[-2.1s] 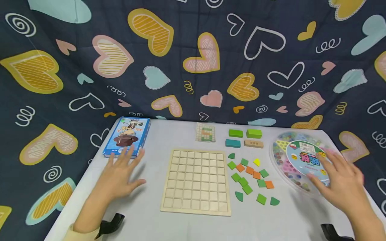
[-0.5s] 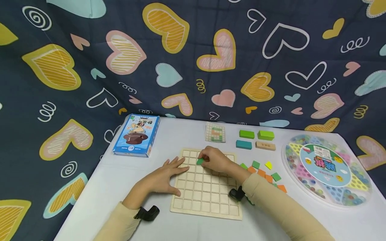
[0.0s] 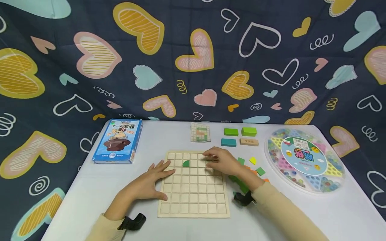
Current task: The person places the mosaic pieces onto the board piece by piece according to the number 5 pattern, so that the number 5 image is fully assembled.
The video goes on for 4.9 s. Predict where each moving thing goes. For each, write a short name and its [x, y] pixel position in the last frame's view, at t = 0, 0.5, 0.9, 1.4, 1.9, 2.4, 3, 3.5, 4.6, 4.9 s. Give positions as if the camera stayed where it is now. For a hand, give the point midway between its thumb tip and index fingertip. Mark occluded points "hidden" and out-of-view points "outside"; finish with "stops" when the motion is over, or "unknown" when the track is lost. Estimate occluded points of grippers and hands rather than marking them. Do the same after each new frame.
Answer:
orange square tile: [245, 169] [247, 169] [225, 165] [185, 169] stops
orange square tile: [237, 167] [237, 167] hidden hidden hidden hidden [231, 167] [186, 177] stops
right hand: [203, 160] [244, 168] [222, 166] [181, 171] [181, 171] [217, 163] [228, 168] [184, 178] [263, 182] [260, 182]

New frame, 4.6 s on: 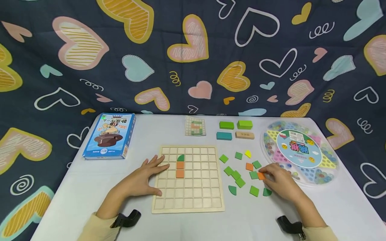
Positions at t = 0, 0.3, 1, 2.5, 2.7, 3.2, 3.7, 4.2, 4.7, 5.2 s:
orange square tile: [262, 175] [260, 175] [188, 174] stops
orange square tile: [249, 167] [249, 167] [249, 167] [246, 166] [234, 165] [198, 173] stops
light green square tile: [224, 159] [224, 159] [224, 159] [224, 159] [224, 159] [224, 159] [224, 158] [224, 158] [189, 157] [189, 158]
right hand: [259, 176] [256, 176] [185, 175] [244, 167] [230, 167] [194, 174] [208, 164] [221, 157] [186, 158] [189, 157]

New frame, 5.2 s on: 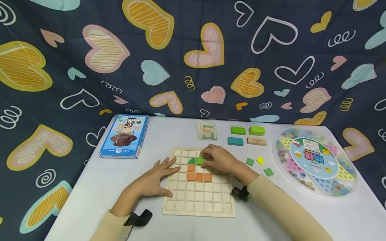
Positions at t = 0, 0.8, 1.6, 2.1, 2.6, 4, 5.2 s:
dark green square tile: [250, 162] [223, 158] [208, 161] stops
dark green square tile: [268, 172] hidden hidden [263, 167] [217, 162] stops
yellow quarter-circle tile: [260, 161] [260, 161] [260, 161] [260, 161] [260, 161] [229, 171] [216, 177]
right hand: [200, 160] [221, 159] [235, 163] [260, 167] [213, 162] [228, 170] [237, 176]

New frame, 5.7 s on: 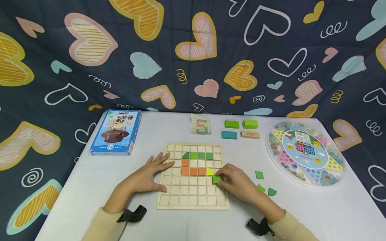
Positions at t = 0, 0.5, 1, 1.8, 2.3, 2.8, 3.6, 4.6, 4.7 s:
dark green square tile: [259, 175] [259, 175] [260, 174] [214, 190] [211, 189] stops
dark green quarter-circle tile: [272, 192] [272, 192] [272, 192] [272, 192] [272, 192] [272, 191] [219, 199] [211, 199] [211, 199]
right hand: [214, 179] [210, 180] [255, 173] [212, 191] [219, 189] [267, 191] [215, 201] [217, 196] [229, 191]

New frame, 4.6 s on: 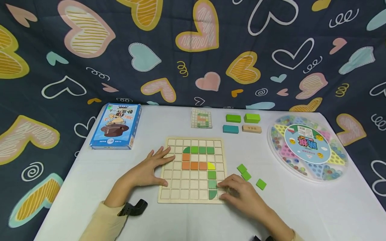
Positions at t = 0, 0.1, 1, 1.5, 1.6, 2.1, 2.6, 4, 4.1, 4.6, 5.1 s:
light green square tile: [261, 184] [256, 185] [210, 194] [203, 195] stops
light green square tile: [246, 176] [246, 176] [246, 176] [246, 176] [246, 176] [246, 176] [246, 177] [197, 194] stops
dark green quarter-circle tile: [238, 183] [238, 183] [238, 183] [238, 183] [238, 183] [238, 183] [238, 183] [238, 183] [238, 183] [234, 182] [231, 180]
right hand: [218, 191] [230, 186] [208, 195] [205, 192] [217, 185] [243, 178] [244, 178] [194, 194] [191, 195] [209, 187] [226, 184]

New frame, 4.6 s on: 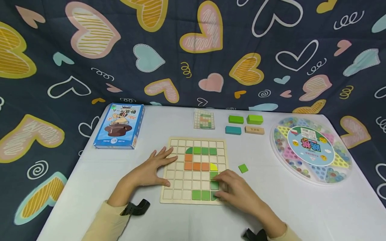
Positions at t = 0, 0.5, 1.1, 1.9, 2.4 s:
dark green quarter-circle tile: [237, 183] [233, 181] [187, 194] stops
light green square tile: [243, 168] [243, 168] [243, 168] [243, 168] [235, 167]
right hand: [212, 188] [229, 185] [184, 196] [229, 170] [233, 169]

